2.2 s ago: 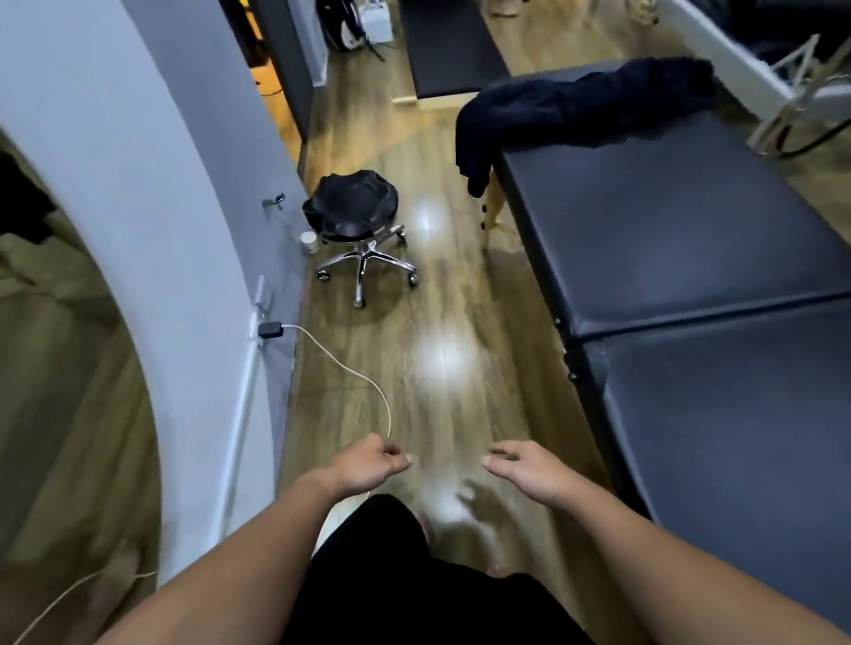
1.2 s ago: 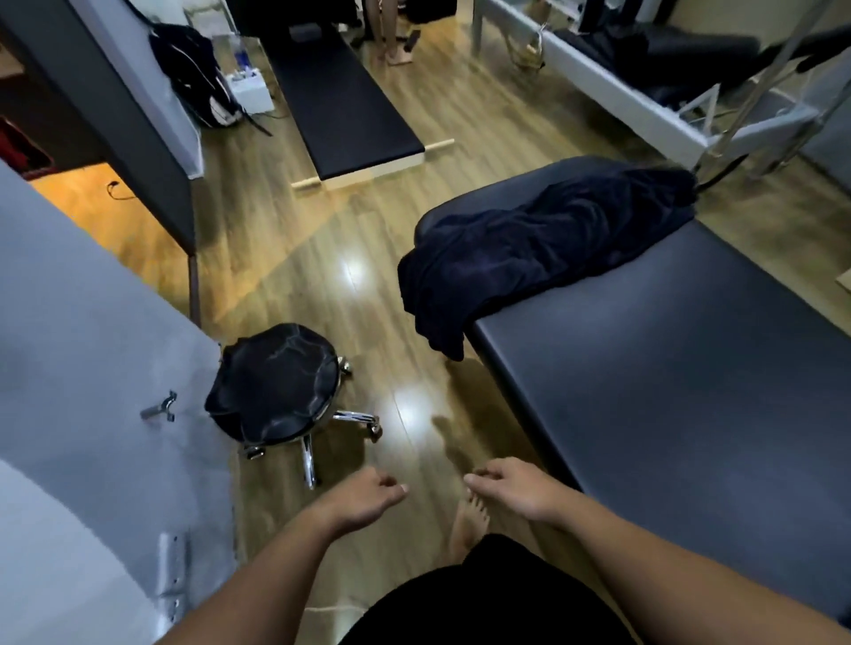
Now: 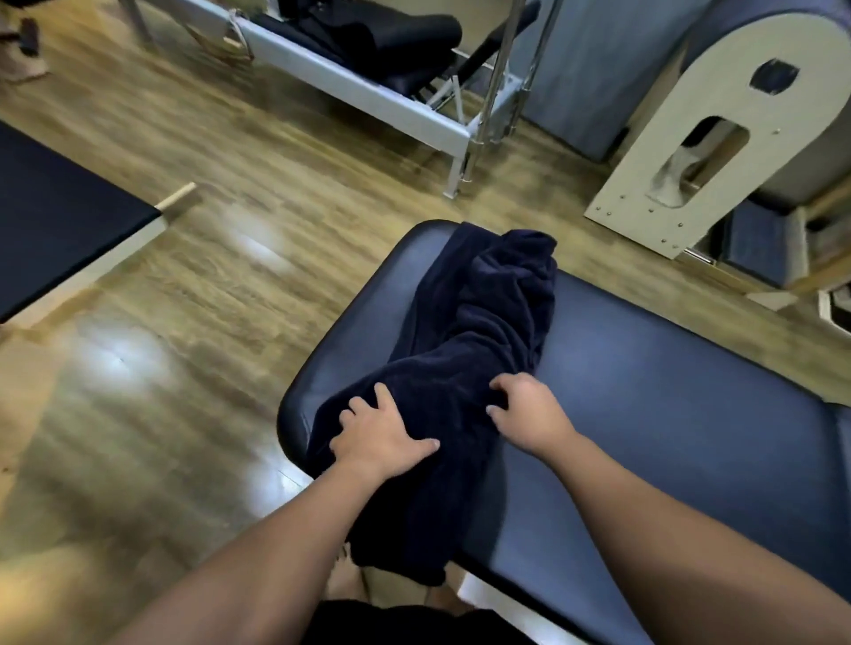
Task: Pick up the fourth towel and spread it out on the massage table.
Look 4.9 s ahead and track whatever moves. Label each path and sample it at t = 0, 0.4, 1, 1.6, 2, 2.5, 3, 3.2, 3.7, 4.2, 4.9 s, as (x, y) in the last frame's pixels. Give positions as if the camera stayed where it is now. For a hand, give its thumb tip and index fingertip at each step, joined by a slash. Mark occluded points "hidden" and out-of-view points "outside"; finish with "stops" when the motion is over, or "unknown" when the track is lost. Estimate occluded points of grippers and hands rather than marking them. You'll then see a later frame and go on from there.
navy towel with white logo: (452, 379) (449, 380) (516, 396) (571, 437) (592, 443) (767, 513) (830, 542) (833, 554) (845, 576) outside outside
left hand: (440, 443)/(376, 385) (415, 442)/(392, 419) (469, 431)/(470, 413) (528, 459)/(547, 412) (570, 462)/(587, 417) (739, 480)/(764, 453) (802, 532)/(837, 514) (824, 606)/(830, 574) outside/(790, 611) outside outside
right hand: (491, 407)/(491, 387) (494, 374)/(467, 321) (601, 445)/(597, 433) (687, 457)/(658, 419) (689, 480)/(672, 429) outside outside outside outside outside outside

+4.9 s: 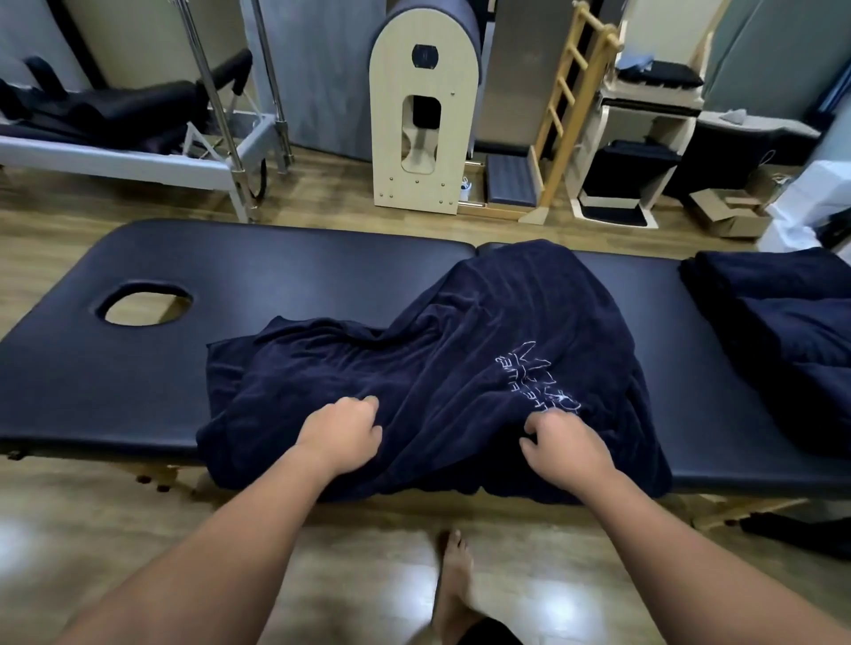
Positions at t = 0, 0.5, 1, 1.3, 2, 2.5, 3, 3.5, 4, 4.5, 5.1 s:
navy towel with white logo: (459, 386) (445, 364) (437, 337) (424, 314) (435, 315) (438, 328) (388, 338) (398, 352) (401, 341) (444, 336) (472, 336)
left hand: (377, 421)/(368, 420) (378, 349)/(371, 308) (331, 296)/(335, 296) (335, 231)/(340, 229) (374, 324)/(365, 302) (304, 373)/(264, 381) (180, 477)/(174, 469) (251, 432)/(237, 408) (434, 425)/(430, 377) (504, 429)/(499, 363) (518, 436)/(517, 368)
right hand: (525, 439)/(532, 441) (478, 331)/(482, 322) (486, 303)/(470, 262) (485, 260)/(486, 259) (446, 305)/(460, 284) (381, 399)/(379, 374) (290, 429)/(279, 430) (331, 452)/(332, 411) (505, 414)/(506, 394) (637, 410)/(646, 412) (723, 492)/(720, 498)

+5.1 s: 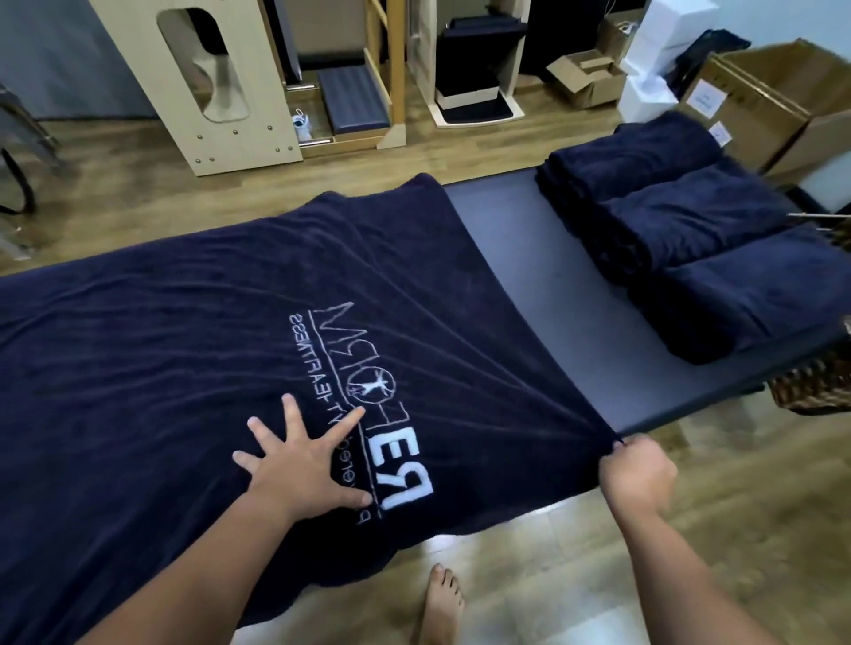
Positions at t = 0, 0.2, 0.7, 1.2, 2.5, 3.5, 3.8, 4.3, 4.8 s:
navy towel with white logo: (286, 379) (283, 376) (298, 356) (290, 317) (314, 292) (216, 325) (226, 344) (178, 337) (208, 371)
left hand: (377, 497)/(357, 402) (389, 499)/(399, 410) (316, 361)/(286, 331) (258, 279)/(254, 278) (367, 279)/(335, 213) outside outside (59, 353)/(38, 320) outside
right hand: (622, 457)/(620, 462) (584, 461)/(589, 427) (437, 336)/(437, 313) (433, 242)/(432, 235) (365, 222)/(380, 192) (159, 323)/(176, 280) (139, 322)/(143, 269) (128, 342)/(124, 272) (102, 503)/(105, 441)

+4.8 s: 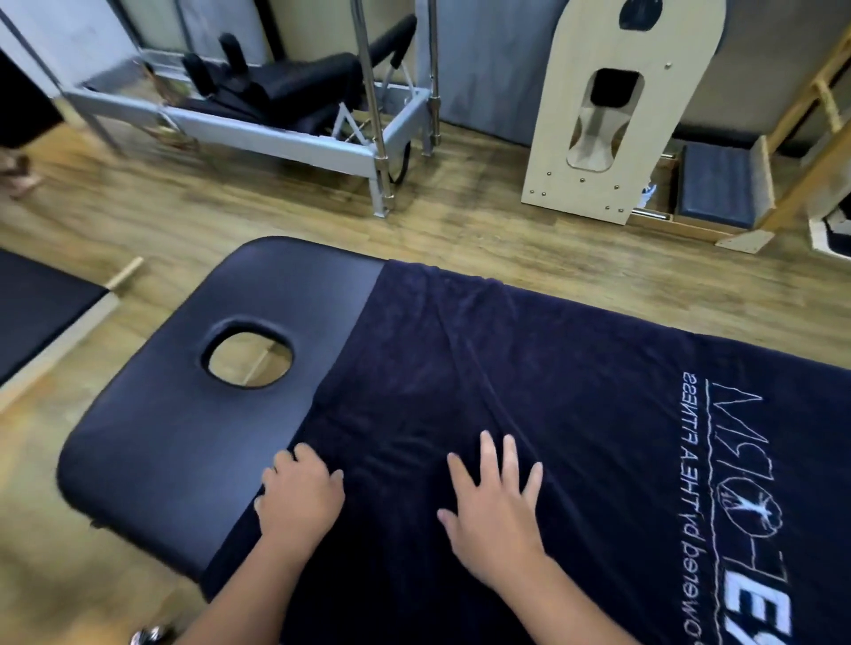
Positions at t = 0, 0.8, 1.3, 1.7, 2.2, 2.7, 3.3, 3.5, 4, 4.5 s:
navy towel with white logo: (572, 472) (538, 534) (525, 571) (537, 580) (562, 568) (620, 604) (635, 539) (627, 461) (610, 406) (620, 430)
left hand: (340, 472)/(307, 466) (243, 564)/(220, 562) (176, 613)/(178, 572) (282, 643)/(295, 543) outside outside (410, 508)/(445, 484) (451, 406)/(480, 395) (562, 458)/(546, 422) (520, 494)/(526, 491)
right hand: (440, 535)/(458, 472) outside/(379, 573) outside outside outside outside outside outside (776, 537)/(753, 495) (820, 604)/(787, 572)

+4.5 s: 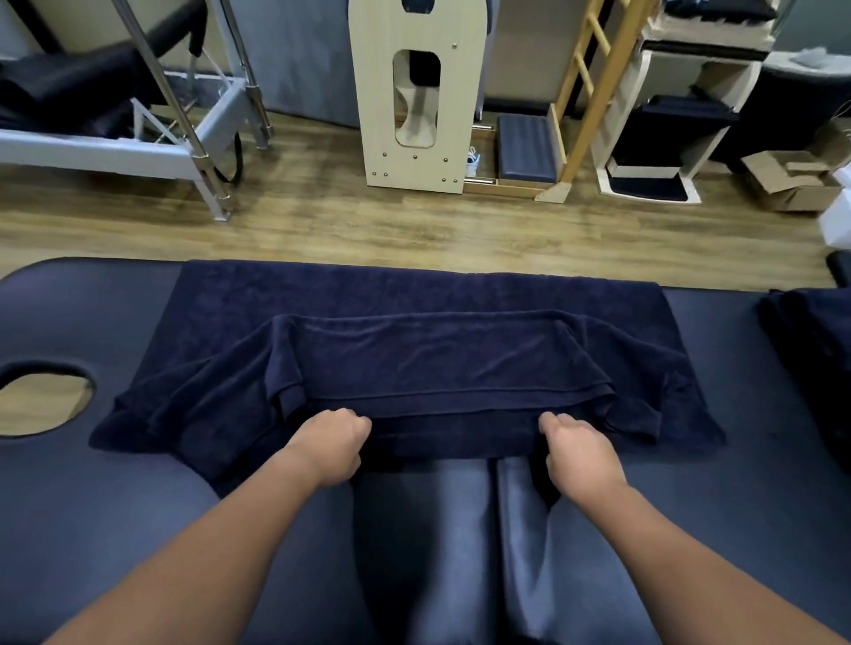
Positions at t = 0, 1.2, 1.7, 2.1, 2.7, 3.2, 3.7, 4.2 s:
navy towel with white logo: (419, 366) (449, 463) (443, 438) (439, 384) (463, 378) (525, 378) (523, 379) (603, 422)
left hand: (345, 446)/(350, 441) (283, 538)/(278, 523) (284, 373)/(255, 329) (350, 286)/(313, 245) (553, 404)/(551, 325) (552, 404)/(554, 320) (663, 442)/(679, 387) (701, 388)/(710, 347)
right hand: (568, 450)/(549, 436) (637, 528)/(616, 468) (627, 374)/(622, 356) (561, 293)/(583, 259) (587, 358)/(602, 332) (628, 335)/(634, 309) (709, 486)/(731, 472) (760, 553)/(779, 537)

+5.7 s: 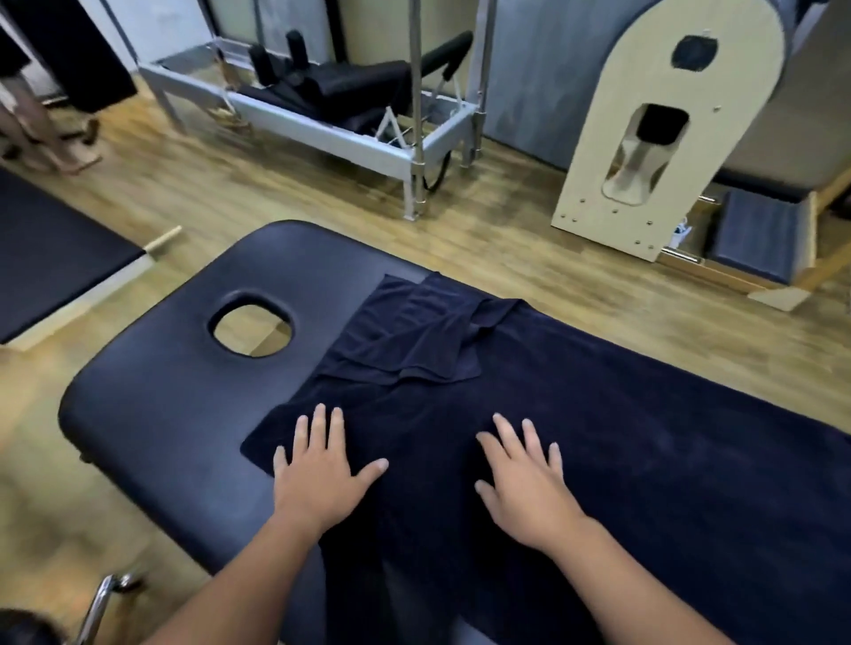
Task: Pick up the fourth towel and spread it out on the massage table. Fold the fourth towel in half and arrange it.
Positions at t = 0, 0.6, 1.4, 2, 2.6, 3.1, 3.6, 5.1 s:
navy towel with white logo: (558, 446) (428, 422) (425, 413) (482, 454) (773, 567) outside outside outside
left hand: (382, 454)/(333, 407) (295, 419)/(281, 416) (304, 420)/(293, 396) (371, 463)/(392, 428) outside outside outside/(787, 600) outside/(753, 577)
right hand: (482, 476)/(482, 432) (415, 271)/(416, 281) (397, 319)/(354, 302) (465, 298)/(452, 305) (833, 401)/(782, 397) outside outside outside

